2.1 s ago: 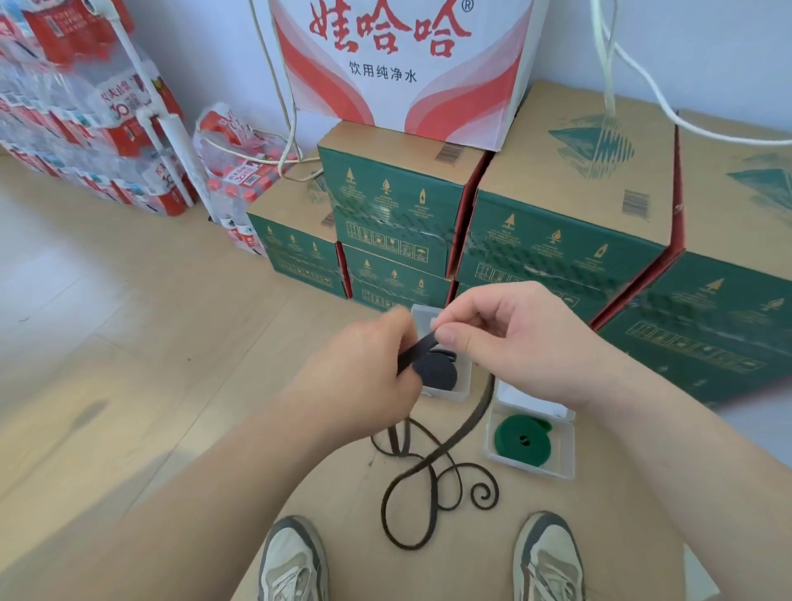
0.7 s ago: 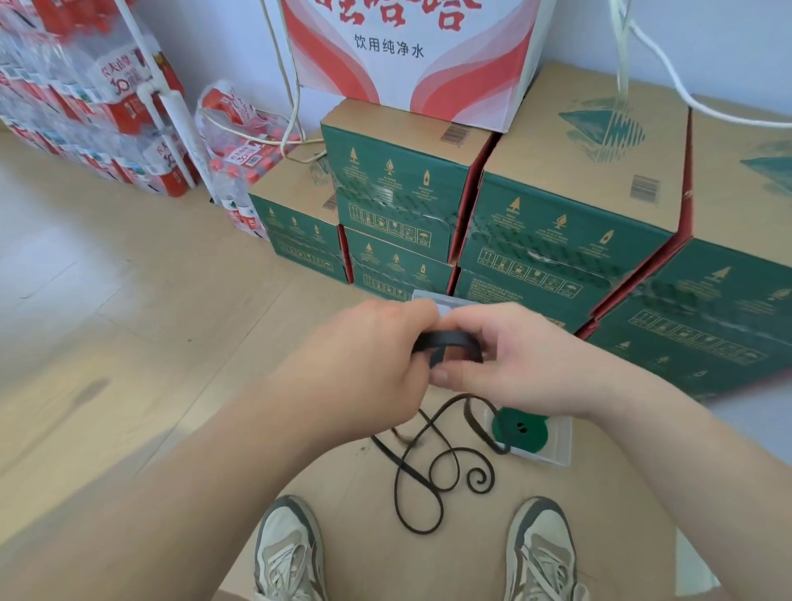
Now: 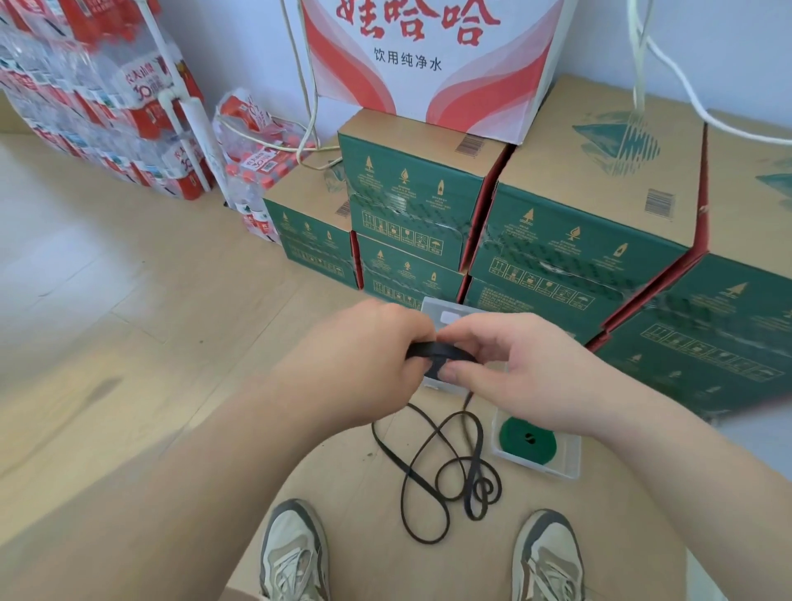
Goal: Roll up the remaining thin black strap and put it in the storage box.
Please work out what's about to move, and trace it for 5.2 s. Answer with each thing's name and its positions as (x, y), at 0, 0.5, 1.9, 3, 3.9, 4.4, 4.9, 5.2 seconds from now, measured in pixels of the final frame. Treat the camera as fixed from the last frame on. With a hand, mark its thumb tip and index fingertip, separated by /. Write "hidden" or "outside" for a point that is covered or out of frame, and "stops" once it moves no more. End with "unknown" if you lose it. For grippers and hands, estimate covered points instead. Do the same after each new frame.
thin black strap: (436, 351) (443, 329) (466, 296) (454, 296) (455, 304) (475, 306) (487, 277) (479, 285)
left hand: (423, 350)/(420, 359) (413, 337)/(413, 339) (444, 300)/(463, 288) (435, 285)/(453, 279) (464, 307)/(425, 306) (447, 302)/(475, 271) (465, 278)/(461, 262) (467, 281)/(435, 292)
right hand: (442, 369)/(426, 350) (488, 336)/(477, 344) (475, 301)/(470, 295) (463, 316)/(464, 309) (469, 308)/(456, 294) (481, 303)/(491, 296) (507, 283)/(501, 276) (495, 296)/(492, 282)

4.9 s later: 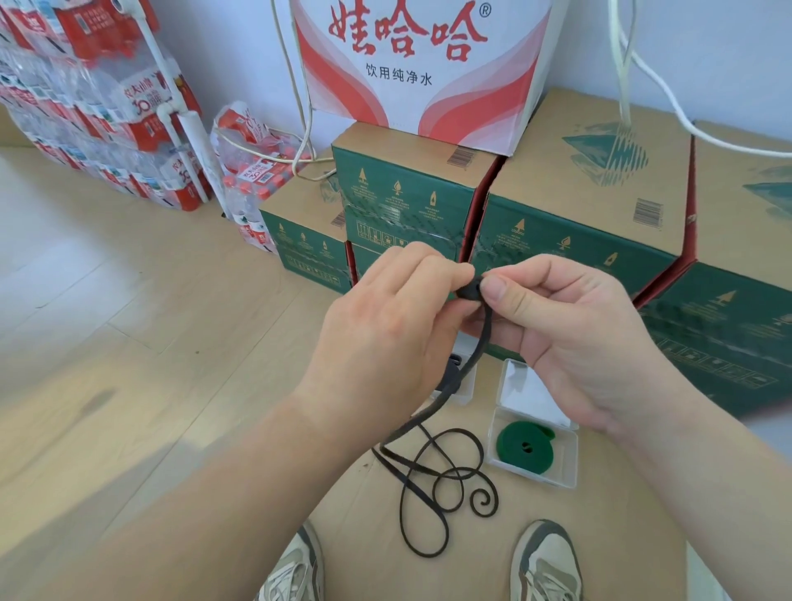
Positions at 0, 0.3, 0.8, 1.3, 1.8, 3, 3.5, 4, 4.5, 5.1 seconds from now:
thin black strap: (471, 290) (465, 298) (466, 313) (454, 260) (448, 294) (455, 308) (456, 284) (448, 285) (453, 279) (447, 286)
left hand: (451, 291)/(447, 275) (453, 294)/(421, 305) (450, 311)/(465, 287) (439, 265)/(412, 277) (448, 303)/(461, 282) (444, 320)/(454, 314) (452, 310)/(451, 283) (435, 304)/(438, 290) (444, 304)/(446, 286) (449, 310)/(444, 291)
right hand: (491, 296)/(485, 289) (480, 308)/(477, 295) (476, 309)/(477, 302) (472, 270)/(465, 256) (472, 295)/(464, 299) (463, 311)/(459, 305) (475, 297)/(459, 290) (466, 299)/(456, 280) (464, 301)/(458, 289) (467, 298)/(458, 277)

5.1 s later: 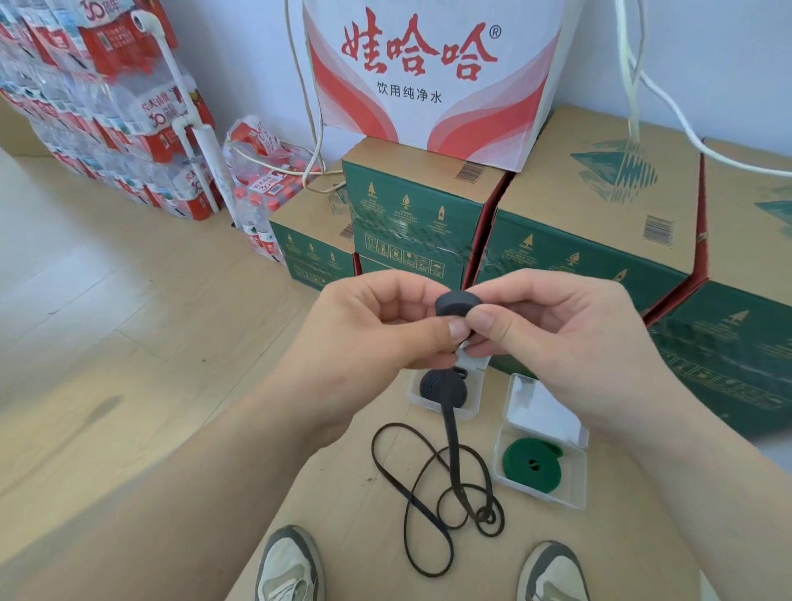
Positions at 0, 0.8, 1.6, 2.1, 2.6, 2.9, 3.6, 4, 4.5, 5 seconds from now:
thin black strap: (457, 305) (453, 313) (462, 312) (456, 301) (448, 312) (455, 330) (455, 338) (448, 330) (453, 318) (450, 332)
left hand: (459, 329)/(454, 310) (450, 335)/(445, 319) (454, 330)/(453, 319) (451, 322)/(451, 309) (437, 325)/(440, 309) (437, 345)/(442, 326) (455, 366)/(447, 345) (446, 346)/(442, 331) (454, 349)/(444, 323) (440, 343)/(442, 332)
right hand: (477, 317)/(468, 296) (472, 338)/(462, 315) (483, 337)/(473, 316) (476, 328)/(467, 313) (475, 334)/(461, 313) (467, 353)/(463, 348) (472, 354)/(464, 333) (468, 356)/(464, 321) (476, 343)/(468, 328) (477, 341)/(469, 318)

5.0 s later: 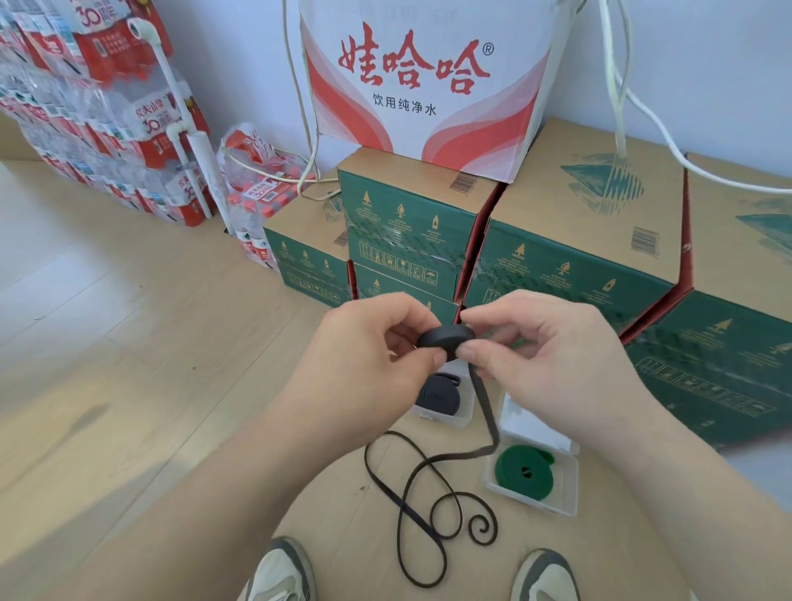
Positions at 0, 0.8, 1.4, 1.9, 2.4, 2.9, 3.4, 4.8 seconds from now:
thin black strap: (445, 340) (449, 360) (446, 363) (447, 327) (446, 342) (452, 359) (444, 330) (444, 344)
left hand: (435, 351)/(438, 340) (443, 370)/(454, 356) (436, 377)/(442, 365) (449, 354)/(438, 338) (443, 350)/(440, 341) (437, 365)/(448, 356) (444, 352)/(437, 330) (421, 357)/(430, 339)
right hand: (472, 348)/(464, 327) (471, 373)/(455, 367) (464, 371)/(446, 371) (476, 338)/(462, 316) (467, 355)/(458, 329) (470, 374)/(458, 368) (473, 348)/(463, 331) (466, 362)/(465, 353)

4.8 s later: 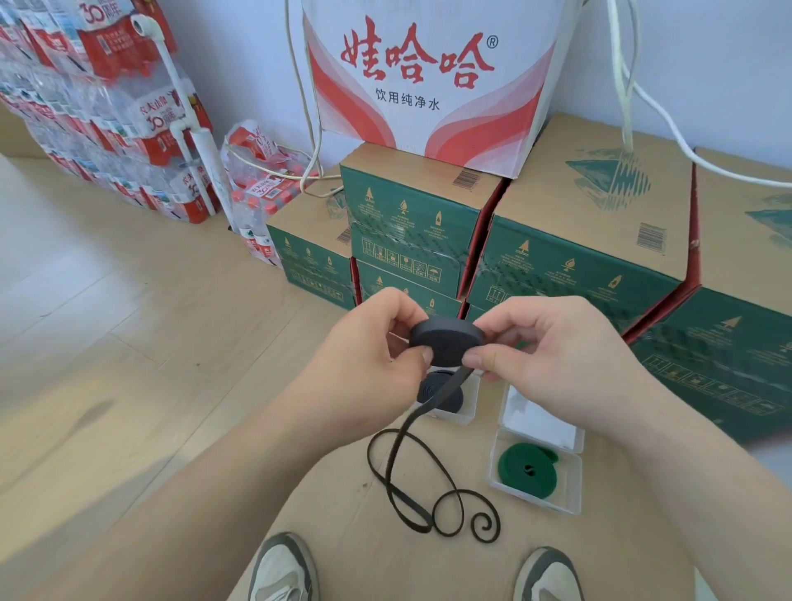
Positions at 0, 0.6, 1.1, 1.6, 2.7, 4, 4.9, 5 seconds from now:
thin black strap: (445, 341) (454, 344) (446, 351) (444, 343) (441, 356) (443, 356) (431, 359) (436, 367)
left hand: (423, 353)/(432, 335) (434, 352)/(433, 340) (429, 355)/(432, 343) (419, 352)/(426, 338) (422, 364)/(430, 345) (416, 355)/(422, 344) (408, 362)/(417, 336) (427, 365)/(436, 331)
right hand: (469, 358)/(467, 349) (478, 358)/(467, 347) (465, 368)/(463, 355) (463, 365)/(458, 334) (465, 372)/(467, 371) (467, 368)/(464, 363) (455, 372)/(456, 373) (457, 379)/(457, 384)

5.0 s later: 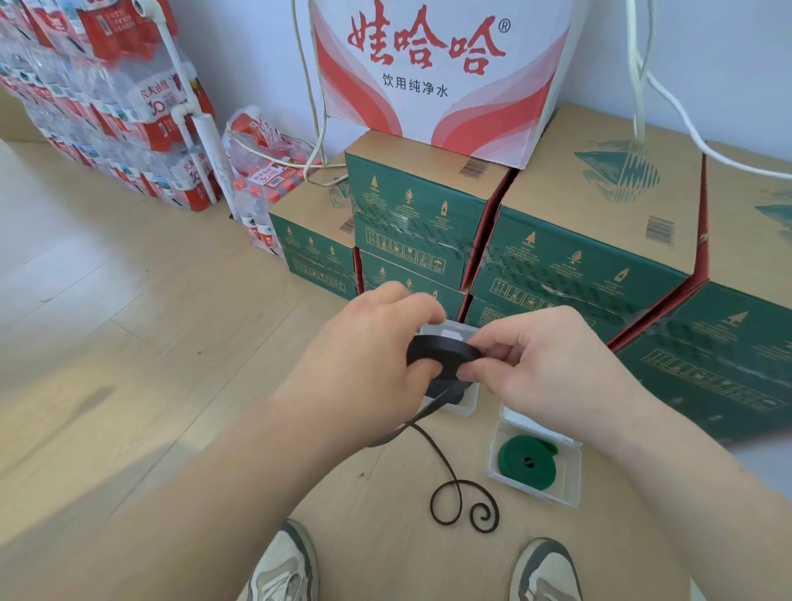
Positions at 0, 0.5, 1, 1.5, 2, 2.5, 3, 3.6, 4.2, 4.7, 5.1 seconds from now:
thin black strap: (443, 356) (440, 337) (444, 346) (449, 357) (452, 353) (442, 346) (447, 355) (445, 352) (454, 356) (449, 344) (456, 358)
left hand: (434, 353)/(444, 320) (417, 339)/(422, 327) (430, 345)/(435, 335) (435, 354)/(437, 343) (444, 354)/(445, 331) (426, 344)/(430, 334) (426, 353)/(435, 343) (425, 351)/(432, 338) (440, 352)/(453, 341) (436, 341)/(437, 328) (435, 348)/(449, 339)
right hand: (464, 369)/(464, 374) (470, 351)/(469, 351) (467, 359)/(462, 343) (469, 366)/(470, 361) (477, 364)/(476, 367) (466, 351)/(470, 352) (465, 371)/(465, 360) (463, 370)/(462, 350) (472, 359)/(472, 354) (475, 339)/(482, 348) (466, 365)/(473, 356)

